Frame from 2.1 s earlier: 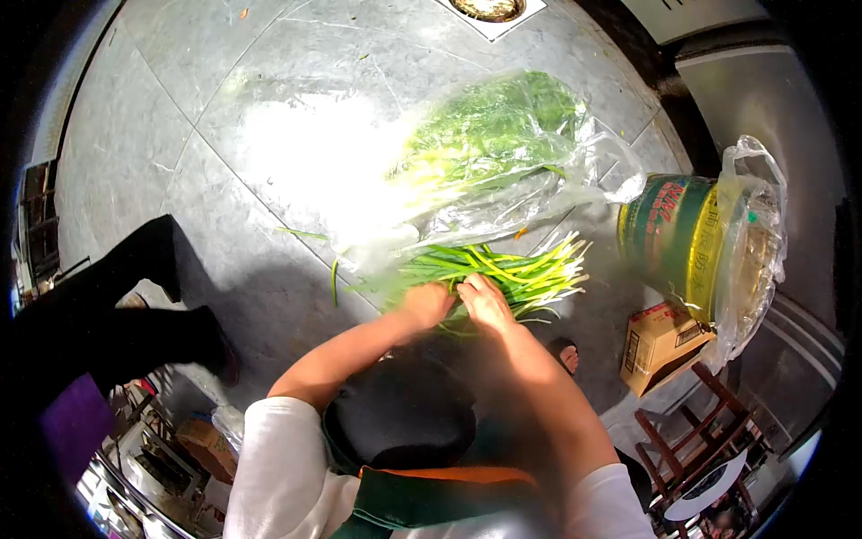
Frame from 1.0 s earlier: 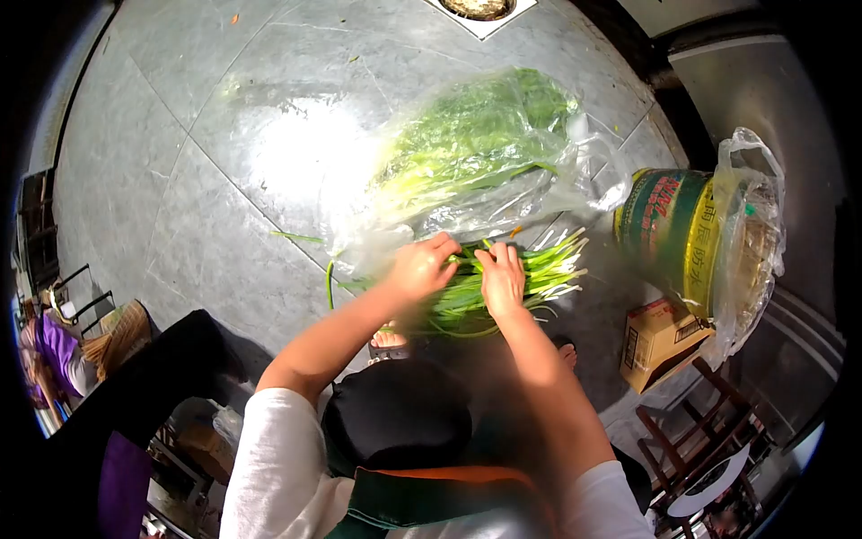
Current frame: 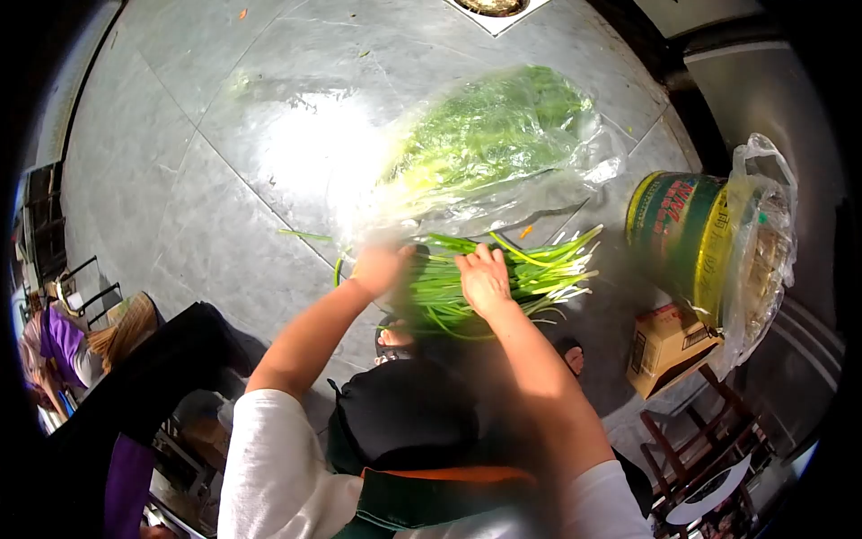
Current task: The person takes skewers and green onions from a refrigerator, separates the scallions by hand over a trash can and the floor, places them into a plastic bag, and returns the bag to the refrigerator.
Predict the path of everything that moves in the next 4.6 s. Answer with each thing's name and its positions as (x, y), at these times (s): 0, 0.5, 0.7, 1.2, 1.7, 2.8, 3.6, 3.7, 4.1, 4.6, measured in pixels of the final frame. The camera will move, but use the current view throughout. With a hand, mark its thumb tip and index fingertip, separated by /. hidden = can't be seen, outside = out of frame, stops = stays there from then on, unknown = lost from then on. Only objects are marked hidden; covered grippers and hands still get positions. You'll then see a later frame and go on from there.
clear plastic bag of green onions: (485, 146) (485, 146) (485, 146) (485, 146) (485, 146) (485, 146) (565, 158) (552, 159) (408, 138) (404, 207)
left hand: (397, 265)/(407, 251) (444, 267)/(450, 260) (451, 278)/(455, 267) (422, 282)/(429, 275) (370, 282)/(369, 285) (375, 278)/(398, 263) unknown
right hand: (464, 274)/(458, 266) (473, 274)/(471, 273) (471, 271)/(472, 271) (471, 263)/(469, 263) (478, 282)/(471, 278) (670, 230)/(700, 191) unknown

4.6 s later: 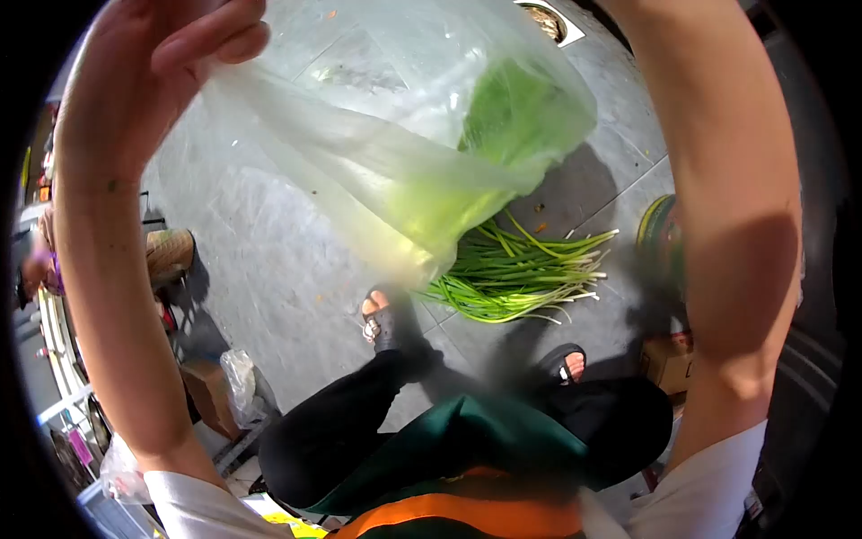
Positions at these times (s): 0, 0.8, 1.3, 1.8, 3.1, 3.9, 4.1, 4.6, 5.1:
bunch of green onions: (509, 274) (509, 274) (509, 274) (509, 274) (505, 264) (502, 263) (494, 268) (500, 296) (469, 191)
clear plastic bag of green onions: (431, 148) (492, 121) (585, 93) (552, 112) stops
left hand: outside (434, 19)/(441, 4) (402, 138)/(403, 120) (414, 219)/(416, 211) (564, 235)/(560, 227) (567, 259)/(560, 229) (561, 276)/(546, 246) (546, 293)/(539, 264) (551, 186)/(516, 123)
right hand: (437, 63)/(426, 48) outside (701, 24)/(699, 22) (527, 195)/(510, 181) (593, 283)/(593, 273) (581, 294)/(575, 298) (549, 322)/(541, 317) (548, 290)/(540, 273) (530, 137)/(497, 117)

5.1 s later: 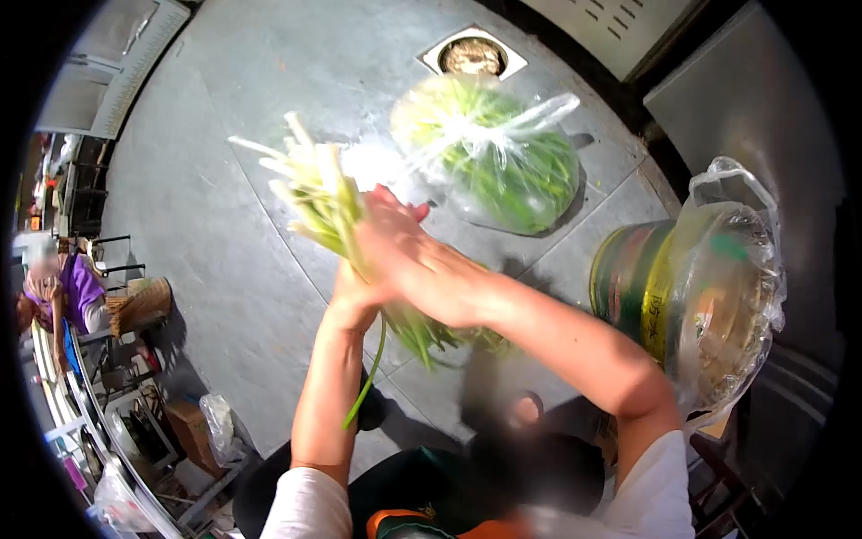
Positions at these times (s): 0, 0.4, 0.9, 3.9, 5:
bunch of green onions: (377, 263) (320, 237) (326, 270) (338, 300) (334, 311)
left hand: (409, 277)/(395, 201) (207, 247)/(212, 225) (197, 301)/(201, 277) (189, 335)/(175, 265) (169, 324)/(154, 269)
right hand: (369, 236)/(368, 201) (377, 2)/outside (675, 215)/(639, 190) (524, 360)/(541, 365) (590, 377)/(568, 384)

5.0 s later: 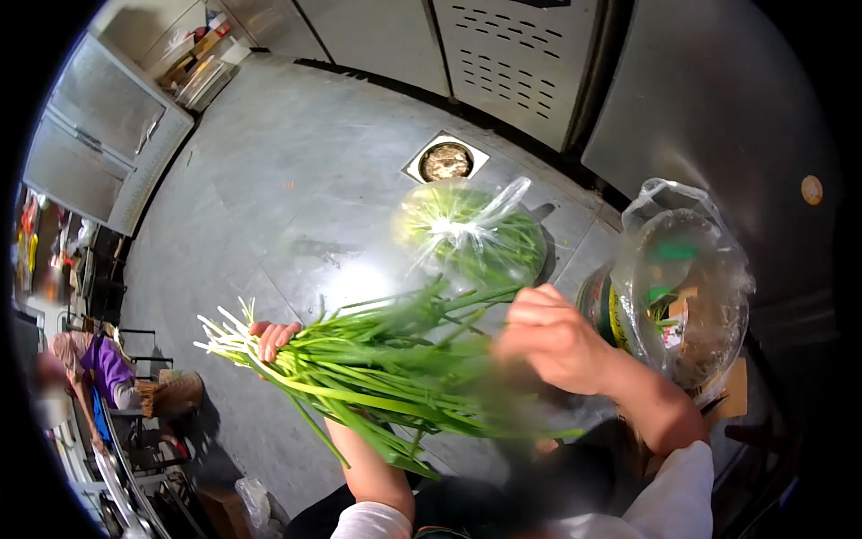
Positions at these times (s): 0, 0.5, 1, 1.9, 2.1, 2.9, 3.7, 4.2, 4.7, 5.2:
bunch of green onions: (370, 367) (330, 378) (310, 409) (312, 404) (293, 414) (298, 398) (148, 279) (41, 288) hidden hidden
clear plastic bag of green onions: (471, 236) (471, 236) (471, 236) (471, 236) (471, 236) (471, 236) (458, 248) (243, 173) (130, 142) (84, 131)
left hand: (255, 367)/(245, 330) (257, 385)/(251, 346) (234, 398)/(235, 397) (215, 396)/(216, 399) (202, 407)/(202, 412) (214, 393)/(212, 395) (149, 282)/(149, 246) unknown
right hand: (523, 344)/(508, 347) (676, 273)/(679, 266) (483, 314)/(427, 296) (534, 285)/(513, 290) (667, 226)/(646, 205) (458, 364)/(443, 360) (480, 228)/(487, 225) unknown

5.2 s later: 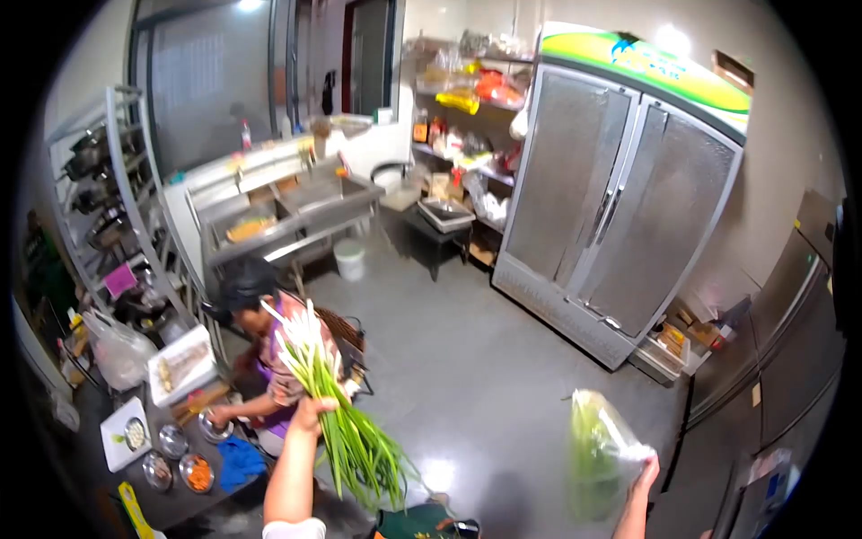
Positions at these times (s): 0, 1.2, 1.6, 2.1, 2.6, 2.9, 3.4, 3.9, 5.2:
bunch of green onions: (337, 411) (460, 238) (482, 219) (480, 200) (509, 189) (513, 200) (552, 197) (573, 192) (537, 310)
clear plastic bag of green onions: (602, 455) (613, 237) (612, 228) (621, 272) (668, 313) (654, 316) (645, 209) (634, 209) hidden
right glass refrigerator door: (660, 220) (660, 220) (698, 195) (727, 241) (748, 266) (744, 263) (744, 263) hidden hidden
left hand: (333, 404)/(338, 381) (449, 220)/(435, 218) (474, 200)/(454, 195) (475, 183)/(465, 177) (507, 177)/(503, 172) (511, 188)/(504, 183) (550, 183)/(536, 178) (574, 189)/(564, 186) (540, 301)/(525, 298)
right hand: (654, 450)/(644, 446) (634, 210)/(640, 209) (622, 207)/(621, 206) (655, 275)/(656, 272) (661, 310)/(671, 322) (659, 319)/(665, 325) (656, 218)/(653, 217) (630, 204)/(628, 204) (581, 272)/(582, 273)

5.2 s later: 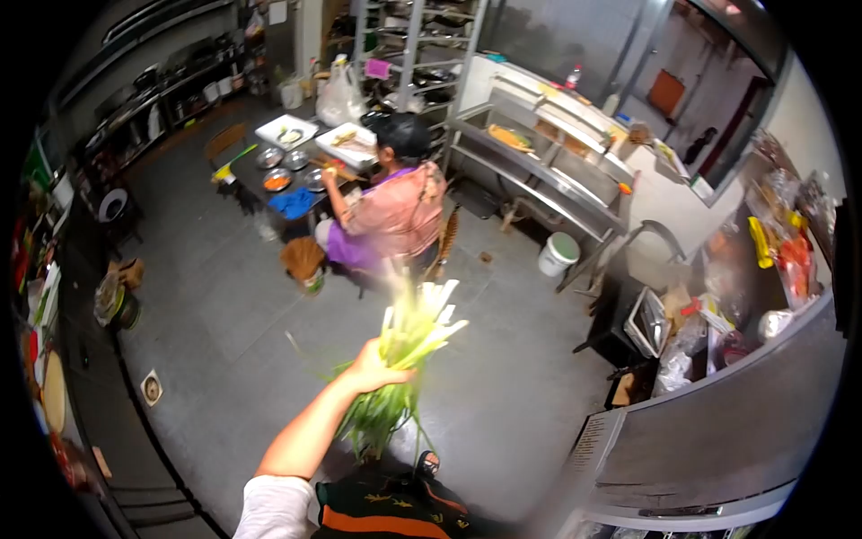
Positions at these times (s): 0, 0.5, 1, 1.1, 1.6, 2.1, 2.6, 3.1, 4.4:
bunch of green onions: (395, 367) (373, 373) (246, 401) (218, 404) (156, 362) (211, 367) (243, 350) (229, 273) (344, 237)
right glass refrigerator door: hidden (745, 522) hidden hidden hidden hidden hidden hidden outside
single green onion: (294, 344) (294, 344) (294, 344) (294, 344) (294, 344) (294, 344) (312, 355) (288, 301) (561, 441)
left hand: (412, 372)/(413, 350) (383, 367)/(377, 350) (237, 392)/(225, 378) (216, 393)/(205, 381) (153, 357)/(151, 353) (216, 367)/(213, 366) (250, 348)/(247, 346) (237, 271)/(234, 265) (357, 230)/(361, 222)
right hand: (570, 498)/(571, 500) (709, 517)/(708, 523) (613, 434)/(615, 432) (581, 427)/(583, 425) (354, 296)/(355, 297) (296, 352)/(295, 352) (312, 359)/(313, 359) (293, 303)/(293, 302) (565, 441)/(560, 447)

